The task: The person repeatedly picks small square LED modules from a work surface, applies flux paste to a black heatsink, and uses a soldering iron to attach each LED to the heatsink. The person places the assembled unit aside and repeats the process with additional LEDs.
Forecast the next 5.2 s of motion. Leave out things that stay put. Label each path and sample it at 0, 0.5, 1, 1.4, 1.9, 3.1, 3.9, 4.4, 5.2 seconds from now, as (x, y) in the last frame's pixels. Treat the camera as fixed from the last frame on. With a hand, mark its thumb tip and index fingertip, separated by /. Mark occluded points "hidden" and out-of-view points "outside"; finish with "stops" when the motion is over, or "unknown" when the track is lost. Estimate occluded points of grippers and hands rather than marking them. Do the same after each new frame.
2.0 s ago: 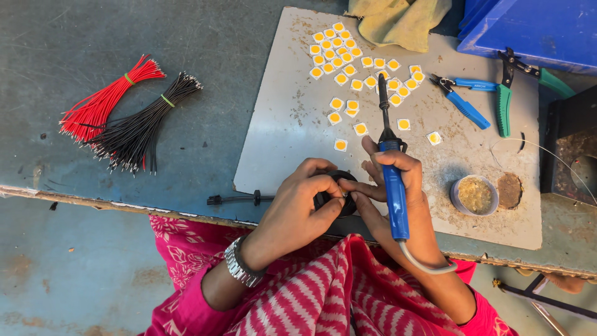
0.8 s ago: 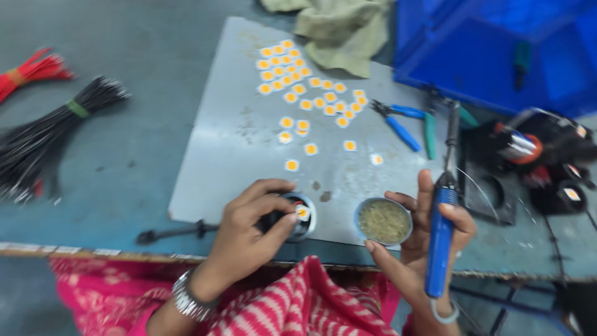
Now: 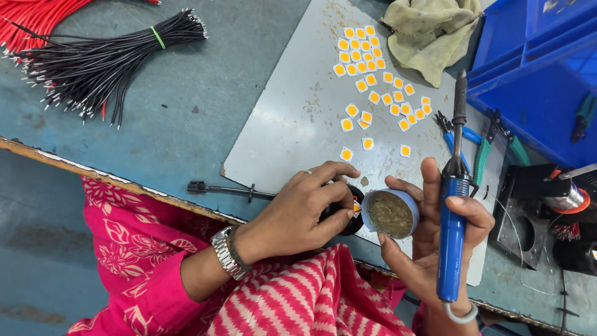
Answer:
blue-handled soldering iron: (455, 187) (455, 189) (456, 189) (453, 190) (446, 189) (481, 194) (419, 203) (378, 185) (368, 179)
small round tub of flux paste: (390, 214) (389, 217) (391, 220) (390, 222) (388, 218) (417, 219) (449, 236) stops
round black heatsink with cable: (343, 210) (343, 210) (342, 208) (342, 208) (343, 212) (345, 210) (340, 209) (334, 208) (331, 210)
white and yellow square LED module: (355, 207) (355, 207) (355, 206) (354, 205) (356, 208) (356, 208) (350, 207) (341, 203) (333, 211)
left hand: (347, 218)/(347, 208) (347, 217)/(343, 209) (348, 215)/(344, 206) (347, 214)/(343, 205) (350, 218)/(345, 209) (348, 215)/(345, 207) (332, 206)/(331, 198) (330, 206)/(326, 201) (325, 213)/(322, 208)
right hand: (375, 240)/(445, 205) (377, 241)/(447, 208) (378, 244)/(451, 204) (379, 248)/(448, 203) (374, 243)/(437, 207) (399, 239)/(480, 210) (357, 227)/(405, 218) (341, 214)/(366, 199) (342, 220)/(364, 190)

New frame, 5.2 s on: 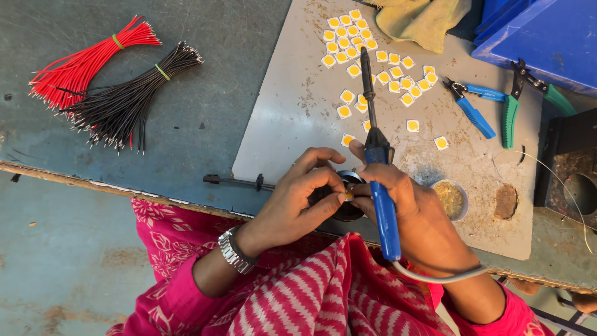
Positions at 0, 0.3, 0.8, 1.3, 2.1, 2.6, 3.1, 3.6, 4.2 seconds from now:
blue-handled soldering iron: (377, 158) (386, 150) (385, 149) (381, 155) (397, 156) (392, 178) (402, 171) (482, 184) (501, 197)
round black heatsink with cable: (345, 195) (346, 195) (344, 194) (344, 196) (345, 197) (345, 198) (347, 197) (342, 200) (334, 200)
left hand: (341, 199)/(337, 195) (344, 203)/(337, 198) (337, 204)/(335, 196) (334, 206)/(326, 203) (332, 210)/(327, 207) (329, 209)/(321, 203) (332, 207)/(324, 203) (331, 211)/(328, 204) (323, 206)/(320, 205)
right hand: (359, 204)/(372, 170) (360, 201)/(379, 164) (361, 202)/(378, 164) (358, 203)/(377, 168) (364, 206)/(391, 165) (367, 220)/(387, 191) (379, 219)/(394, 189) (425, 232)/(469, 196) (437, 240)/(497, 201)

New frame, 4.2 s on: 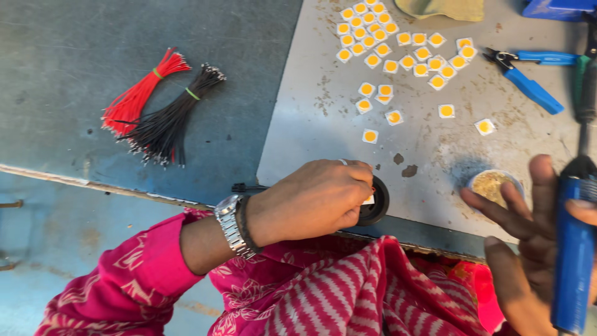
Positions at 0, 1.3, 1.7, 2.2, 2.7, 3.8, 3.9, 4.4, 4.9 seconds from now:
blue-handled soldering iron: (578, 187) (478, 245) (463, 241) (465, 243) (475, 244) (549, 247) (548, 243) (548, 244) (536, 249)
left hand: (353, 207)/(351, 205) (354, 207)/(352, 204) (359, 210)/(356, 206) (356, 209)/(355, 205) (356, 209)/(354, 205) (353, 212)/(344, 210) (355, 212)/(348, 208) (357, 210)/(375, 191) (362, 207)/(375, 192)
right hand: (493, 241)/(568, 192) (486, 255)/(487, 235) (464, 245)/(462, 225) (465, 248)/(463, 227) (477, 248)/(474, 228) (572, 263)/(569, 256) (573, 257)/(566, 243) (578, 262)/(570, 250) (553, 262)/(550, 247)

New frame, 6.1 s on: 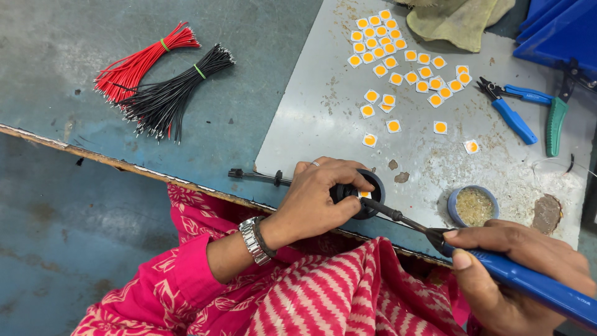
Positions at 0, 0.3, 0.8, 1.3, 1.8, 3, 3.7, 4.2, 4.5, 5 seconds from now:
blue-handled soldering iron: (459, 246) (456, 246) (468, 248) (448, 254) (440, 252) (439, 253) (437, 252) (434, 250) (446, 254) (448, 256)
round black heatsink with cable: (360, 193) (360, 193) (358, 194) (350, 197) stops
white and yellow square LED module: (365, 194) (365, 194) (362, 195) (355, 198) stops
right hand: (454, 246)/(462, 230) (451, 242)/(460, 229) (462, 246)/(468, 228) (441, 249)/(446, 235) (426, 247)/(430, 236) (433, 251)/(434, 236) (433, 253)/(431, 235) (431, 252)/(429, 235) (443, 254)/(440, 236) (447, 255)/(446, 236)

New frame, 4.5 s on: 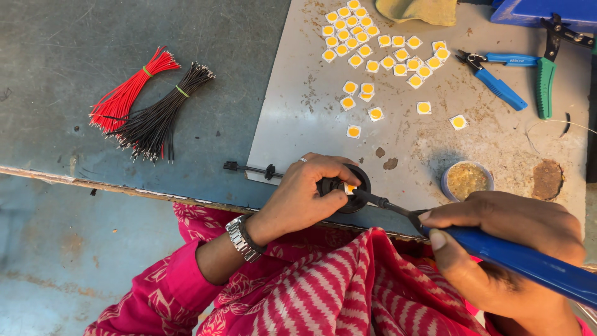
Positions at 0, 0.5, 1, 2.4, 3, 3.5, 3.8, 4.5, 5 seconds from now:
blue-handled soldering iron: (442, 230) (445, 232) (468, 247) (461, 248) (457, 237) (461, 239) outside outside outside
left hand: (342, 195)/(352, 182) (340, 194)/(351, 183) (341, 199)/(354, 187) (347, 202)/(363, 189) (349, 198)/(362, 186) (347, 198)/(359, 185) (344, 200)/(353, 187) (337, 206)/(351, 190) (334, 207)/(348, 189)
right hand: (439, 230)/(434, 213) (444, 231)/(440, 212) (477, 252)/(475, 231) (471, 251)/(462, 231) (464, 235)/(459, 218) (475, 241)/(472, 225) outside outside outside

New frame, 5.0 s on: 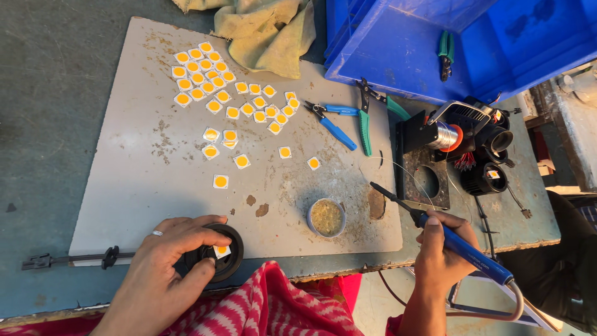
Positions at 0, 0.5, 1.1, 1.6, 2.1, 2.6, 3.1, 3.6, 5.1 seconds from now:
blue-handled soldering iron: (429, 224) (421, 214) (431, 214) (435, 211) (454, 223) (389, 228) (339, 254) (327, 265) (320, 269)
round black heatsink with cable: (214, 252) (214, 251) (216, 252) (216, 250) (222, 245) (231, 235) (226, 240) (226, 240) (219, 244)
white and yellow square LED module: (222, 250) (223, 249) (223, 248) (225, 247) (229, 242) (234, 234) (230, 239) (231, 240) (224, 242)
left hand: (208, 265)/(222, 242) (210, 265)/(222, 243) (210, 264)/(223, 243) (212, 261)/(225, 240) (221, 251)/(232, 235) (229, 242)/(238, 228) (224, 246)/(235, 233) (223, 251)/(233, 233) (215, 254)/(228, 234)
right hand: (434, 218)/(433, 216) (427, 211)/(427, 209) (439, 210)/(436, 206) (448, 209)/(441, 206) (472, 219)/(456, 221) (402, 220)/(392, 219) (351, 252)/(348, 243) (329, 271)/(331, 249) (317, 269)/(322, 253)

